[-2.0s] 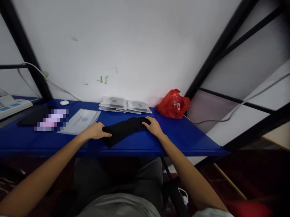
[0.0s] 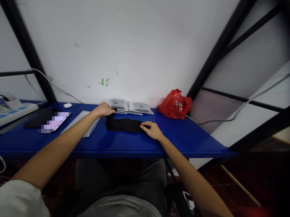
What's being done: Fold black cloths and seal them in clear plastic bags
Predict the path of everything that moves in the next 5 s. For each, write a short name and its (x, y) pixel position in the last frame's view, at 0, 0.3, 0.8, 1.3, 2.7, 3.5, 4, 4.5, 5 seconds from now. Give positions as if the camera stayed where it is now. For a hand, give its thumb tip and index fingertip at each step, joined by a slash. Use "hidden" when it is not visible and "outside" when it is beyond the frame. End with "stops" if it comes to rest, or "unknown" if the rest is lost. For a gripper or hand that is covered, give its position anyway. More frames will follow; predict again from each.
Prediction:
black cloth: (124, 125) (131, 126) (122, 123) (123, 123) (128, 127) (126, 127) (121, 126) (138, 125) (150, 127)
frosted plastic bag with logo: (82, 122) (82, 122) (82, 122) (82, 122) (82, 122) (82, 122) (64, 123) (84, 127) (115, 116)
left hand: (116, 112)/(112, 114) (125, 123)/(124, 124) (112, 121)/(110, 119) (120, 124)/(114, 120) (123, 128)/(125, 124) (123, 128)/(125, 124) (95, 123)/(94, 124) (107, 136)/(111, 136) (120, 122)/(123, 124)
right hand: (141, 126)/(139, 126) (141, 126)/(139, 126) (123, 129)/(121, 124) (125, 127)/(122, 126) (132, 131)/(129, 127) (132, 131)/(130, 126) (122, 129)/(120, 122) (138, 128)/(137, 123) (130, 136)/(124, 133)

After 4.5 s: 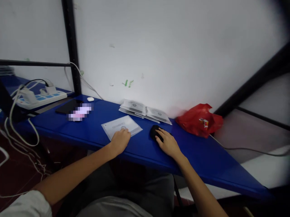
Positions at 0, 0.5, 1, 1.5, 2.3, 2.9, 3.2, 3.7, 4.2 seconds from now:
black cloth: (156, 133) (172, 139) (172, 139) (168, 137) (163, 136) (161, 135) (161, 134) (167, 135) (146, 140)
frosted plastic bag with logo: (121, 127) (147, 127) (141, 130) (139, 127) (138, 127) (138, 128) (139, 127) (136, 125) (141, 125)
left hand: (124, 137)/(128, 138) (140, 127)/(142, 129) (135, 129)/(136, 130) (127, 129)/(130, 127) (126, 129)/(129, 128) (128, 129)/(129, 129) (129, 128)/(130, 131) (129, 128)/(130, 130) (137, 126)/(135, 130)
right hand: (156, 136)/(155, 131) (150, 144)/(143, 138) (141, 137)/(141, 133) (167, 133)/(165, 136) (166, 146)/(162, 135) (168, 144)/(160, 133) (168, 143)/(159, 131) (173, 145)/(164, 129) (156, 152)/(145, 134)

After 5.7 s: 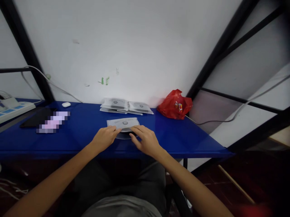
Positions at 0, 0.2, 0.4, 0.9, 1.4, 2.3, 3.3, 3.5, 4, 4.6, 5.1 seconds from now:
frosted plastic bag with logo: (124, 126) (123, 127) (123, 126) (121, 124) (121, 127) (119, 126) (121, 127) (121, 127) (120, 123) (117, 126) (117, 126)
left hand: (117, 133)/(121, 130) (117, 138)/(120, 133) (113, 138)/(118, 134) (112, 131)/(115, 133) (113, 128)/(114, 129) (116, 130)/(119, 133) (117, 130)/(117, 132) (116, 129)/(117, 131) (111, 127)/(112, 127) (102, 128)/(104, 126) (104, 129)/(101, 132)
right hand: (130, 137)/(127, 131) (130, 142)/(128, 133) (130, 144)/(128, 135) (126, 137)/(123, 130) (122, 131)/(120, 133) (121, 132)/(119, 132) (126, 132)/(123, 133) (126, 132)/(124, 133) (137, 129)/(135, 127) (138, 132)/(137, 129) (135, 126)/(135, 129)

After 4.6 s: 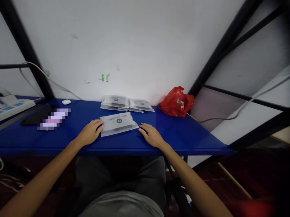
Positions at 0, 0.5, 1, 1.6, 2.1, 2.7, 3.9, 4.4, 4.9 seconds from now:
frosted plastic bag with logo: (118, 124) (118, 123) (118, 123) (112, 124) (109, 128) (84, 122) (92, 106) stops
left hand: (103, 126)/(104, 123) (105, 126)/(102, 130) (103, 125)/(102, 128) (103, 127)/(99, 133) (117, 129)/(117, 122) (94, 120)/(92, 115) (99, 103)/(100, 100) (123, 118)/(124, 116) (122, 118)/(124, 114)
right hand: (139, 130)/(138, 126) (136, 123)/(136, 127) (136, 124)/(135, 128) (131, 122)/(130, 123) (130, 117)/(129, 117) (132, 121)/(131, 119) (133, 122)/(132, 119) (140, 111)/(138, 109) (142, 115)/(140, 114)

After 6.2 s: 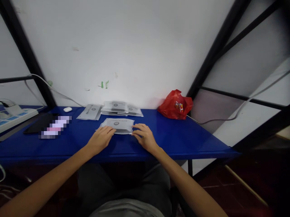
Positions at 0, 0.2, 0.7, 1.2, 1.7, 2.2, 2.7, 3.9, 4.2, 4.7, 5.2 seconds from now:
frosted plastic bag with logo: (117, 125) (116, 125) (116, 126) (124, 125) (125, 131) (126, 132) (126, 133) (127, 141) (114, 136) (87, 131) (77, 130)
left hand: (112, 133)/(116, 132) (124, 136)/(126, 134) (127, 135)/(127, 136) (106, 129)/(106, 130) (124, 130)/(125, 124) (126, 128)/(120, 131) (124, 127)/(119, 132) (113, 126)/(113, 129) (98, 123)/(99, 126) (92, 114)/(92, 113) (100, 128)/(104, 124)
right hand: (133, 134)/(131, 135) (131, 135)/(128, 136) (132, 135)/(128, 136) (145, 128)/(142, 129) (140, 135)/(138, 134) (139, 128)/(138, 127) (136, 129)/(137, 126) (129, 132)/(127, 132) (135, 128)/(134, 127) (140, 127)/(138, 126) (140, 124)/(139, 124)

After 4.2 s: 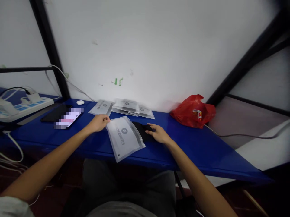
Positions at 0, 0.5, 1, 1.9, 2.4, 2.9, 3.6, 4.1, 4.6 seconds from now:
frosted plastic bag with logo: (125, 137) (98, 127) (89, 125) (92, 125) stops
black cloth: (143, 131) (146, 132) (145, 131) (143, 131) (143, 130) (130, 126) (138, 132) (136, 141) (133, 132)
left hand: (109, 120)/(109, 123) (104, 110)/(103, 109) (111, 125)/(114, 122) (129, 125)/(128, 122) (152, 139)/(147, 136) (136, 134)/(136, 134) (145, 135)/(143, 138) (127, 126)/(124, 122) (118, 122)/(116, 120)
right hand: (146, 131)/(145, 129) (150, 130)/(148, 128) (152, 127)/(150, 127) (159, 131)/(160, 127) (159, 131)/(160, 127) (159, 131)/(160, 127) (159, 131)/(160, 127) (161, 129)/(159, 126) (155, 141)/(150, 136)

